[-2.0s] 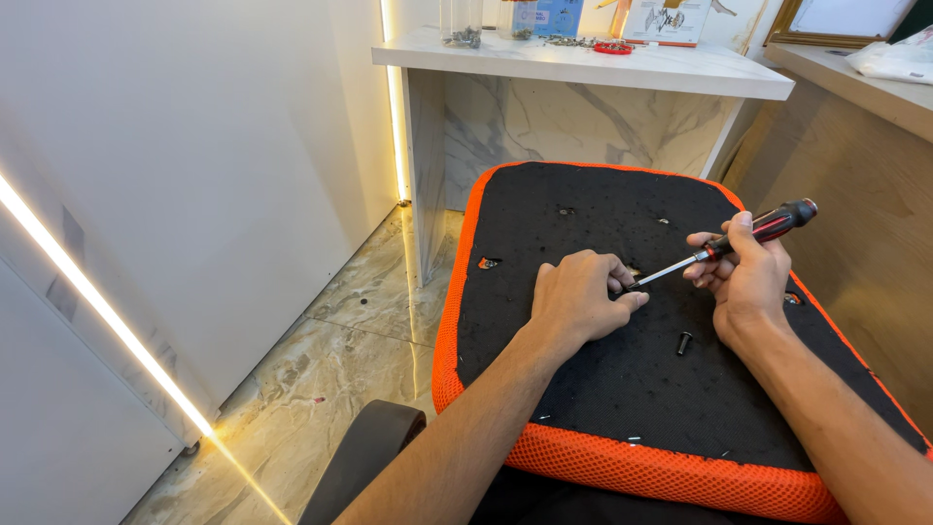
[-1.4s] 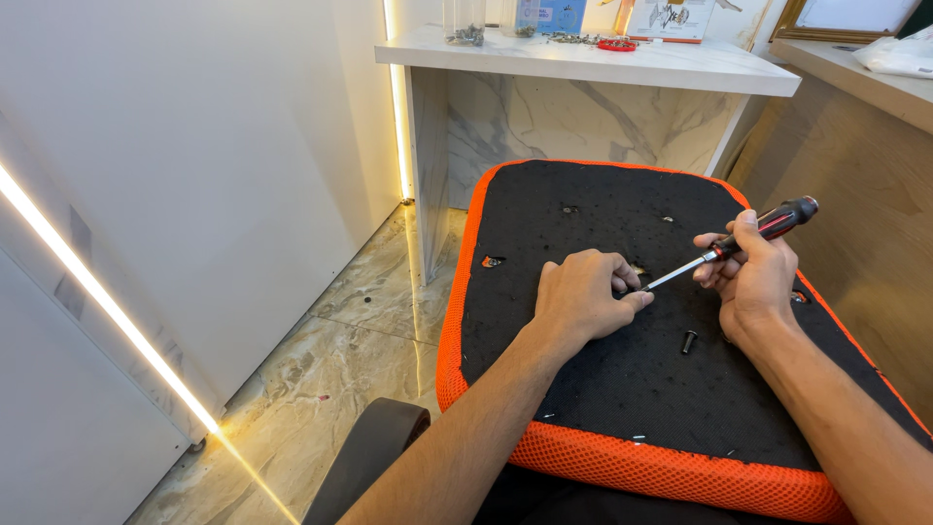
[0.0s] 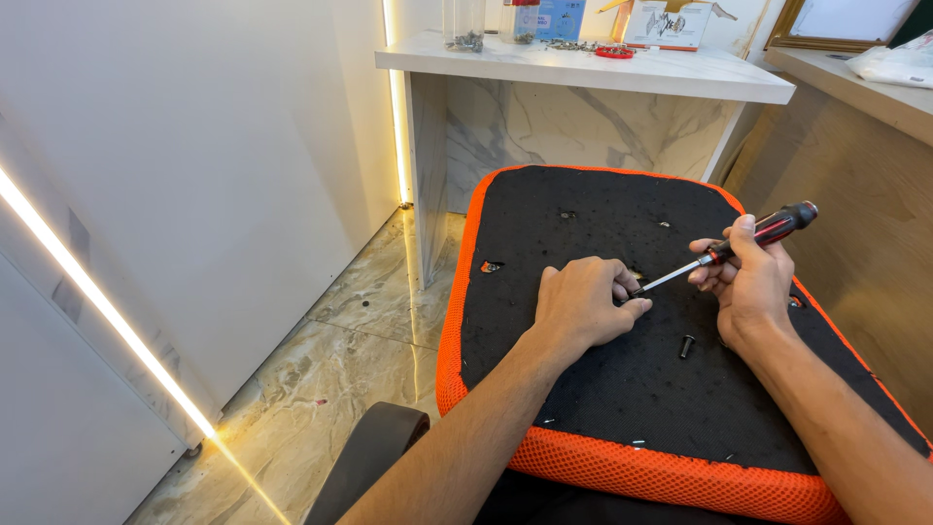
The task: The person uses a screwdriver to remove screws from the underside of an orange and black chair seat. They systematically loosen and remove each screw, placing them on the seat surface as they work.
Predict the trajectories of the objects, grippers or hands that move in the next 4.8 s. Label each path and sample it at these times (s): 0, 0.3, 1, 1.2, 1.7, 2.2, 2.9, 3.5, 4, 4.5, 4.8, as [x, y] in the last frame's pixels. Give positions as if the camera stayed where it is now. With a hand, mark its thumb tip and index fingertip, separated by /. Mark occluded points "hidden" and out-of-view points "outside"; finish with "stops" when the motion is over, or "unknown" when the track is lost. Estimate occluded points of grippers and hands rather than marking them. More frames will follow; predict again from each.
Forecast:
red and black screwdriver: [732, 246] [724, 244] [744, 238] [766, 248] [761, 253] [765, 246] [876, 345] [859, 290] [853, 306] [891, 353] [894, 349]
black screw: [634, 293] [631, 293] [620, 295] [618, 298] [614, 308] [608, 293] stops
left hand: [643, 311]/[630, 294] [645, 313]/[632, 293] [631, 308]/[629, 296] [625, 297]/[623, 288] [613, 281]/[614, 276] [608, 318]/[610, 283] [663, 497]/[621, 335] [639, 462]/[626, 321] [772, 496]/[741, 388] [810, 513]/[789, 394] [816, 510]/[801, 396]
right hand: [750, 215]/[733, 233] [722, 220]/[717, 229] [721, 226]/[727, 226] [747, 230]/[751, 233] [803, 229]/[749, 239] [805, 224]/[753, 233] [911, 321]/[876, 330] [890, 264]/[838, 278] [890, 285]/[837, 291] [930, 328]/[902, 317] [885, 316]/[855, 316]

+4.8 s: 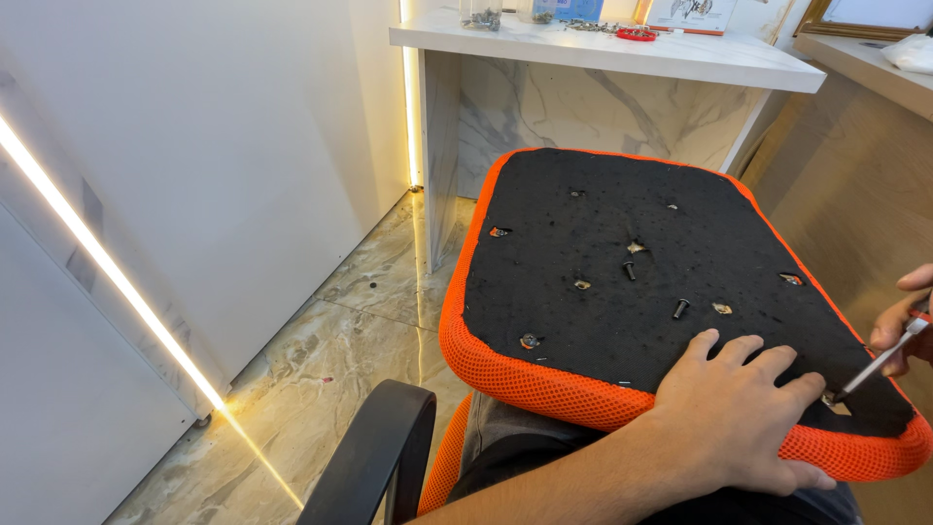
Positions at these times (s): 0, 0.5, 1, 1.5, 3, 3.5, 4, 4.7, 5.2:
red and black screwdriver: [904, 341] [904, 331] [890, 320] [889, 332] hidden [890, 285] [896, 274] [888, 262] [884, 259]
orange and black chair seat: [657, 293] [650, 287] [649, 288] [645, 289] [664, 297] [654, 292] [649, 293] [636, 288] [636, 286]
left hand: [825, 493]/[814, 382] [817, 482]/[812, 377] [834, 463]/[818, 387] [835, 459]/[817, 388] [816, 488]/[809, 383] [805, 480]/[793, 374] [809, 473]/[787, 369] [810, 465]/[789, 358] [805, 460]/[787, 352]
right hand: [897, 308]/[866, 307] [840, 338]/[856, 376] [915, 291]/[882, 313] outside/[904, 285] unknown

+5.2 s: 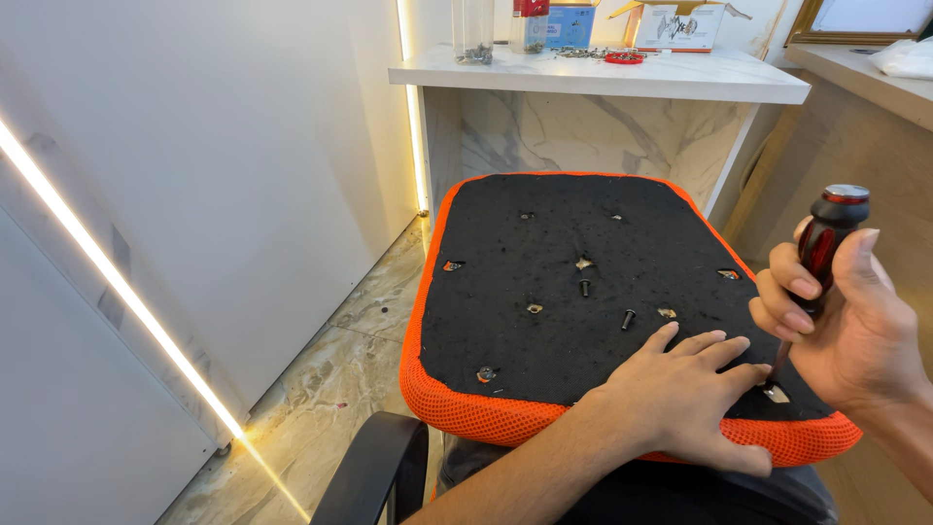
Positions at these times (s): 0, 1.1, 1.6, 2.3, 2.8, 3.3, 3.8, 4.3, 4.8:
red and black screwdriver: [813, 277] [841, 279] [827, 280] [828, 281] [836, 276] [835, 274] [834, 277] [823, 276] [818, 276]
left hand: [766, 474]/[754, 368] [761, 478]/[758, 372] [763, 478]/[757, 373] [765, 478]/[758, 373] [765, 478]/[759, 372] [743, 402]/[758, 357] [734, 390]/[710, 341] stops
right hand: [877, 226]/[805, 254] [931, 244]/[829, 273] [878, 249]/[816, 260] [887, 258]/[822, 266] [896, 250]/[815, 279] [898, 240]/[808, 274] [894, 248]/[805, 291] [884, 240]/[798, 279] [870, 259]/[798, 280]

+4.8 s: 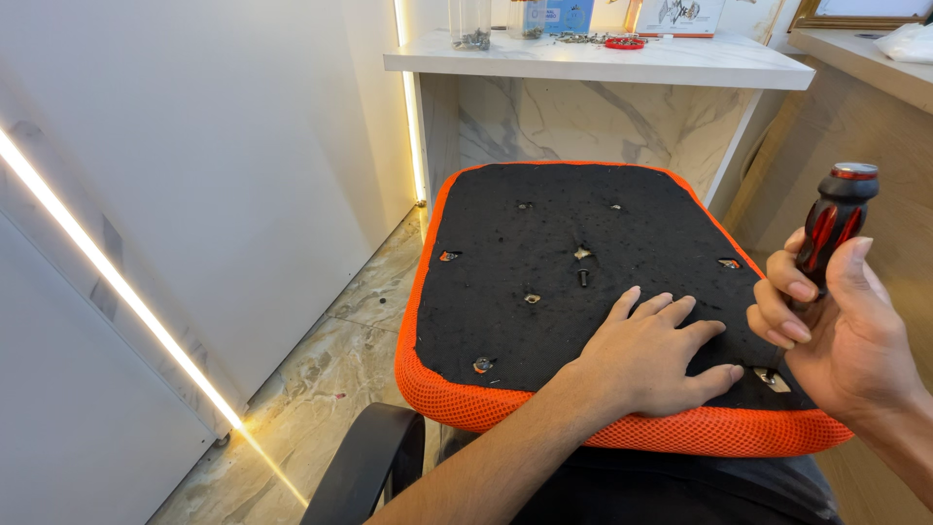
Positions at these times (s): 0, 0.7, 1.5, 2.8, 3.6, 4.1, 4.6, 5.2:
red and black screwdriver: [819, 260] [821, 259] [818, 260] [798, 262] [797, 258] [805, 263] [782, 268] [774, 260]
left hand: [733, 377]/[711, 329] [734, 378]/[709, 329] [730, 380]/[713, 330] [722, 396]/[710, 348] [772, 395]/[742, 377] [748, 387]/[749, 371] [740, 384]/[735, 366] [737, 384]/[731, 368]
right hand: [872, 241]/[799, 264] [884, 232]/[798, 261] [875, 229]/[788, 258] [846, 236]/[774, 251] [839, 235]/[773, 241] [860, 225]/[779, 250] [831, 232]/[762, 279] [821, 238]/[753, 256]

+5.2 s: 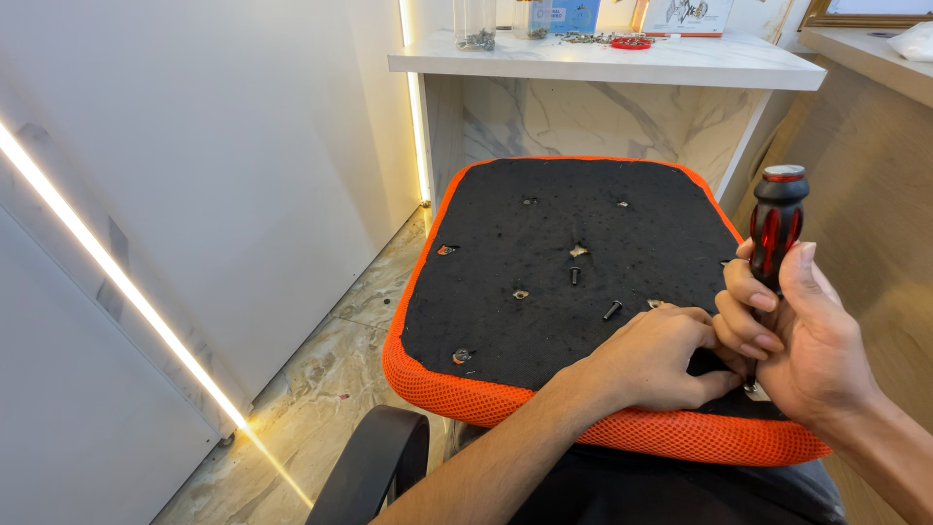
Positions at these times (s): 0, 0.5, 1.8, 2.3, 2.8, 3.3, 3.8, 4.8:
red and black screwdriver: [768, 265] [775, 262] [794, 255] [797, 256] [795, 266] [801, 254] [809, 262] [819, 259]
left hand: [730, 390]/[726, 373] [729, 392]/[722, 373] [744, 400]/[724, 373] [744, 395]/[722, 371] [748, 393]/[716, 363] stops
right hand: [816, 243]/[748, 261] [818, 235]/[748, 264] [854, 233]/[775, 244] [848, 235]/[774, 253] [850, 229]/[763, 258] [854, 232]/[785, 243] [865, 221]/[787, 260] [879, 224]/[792, 267]

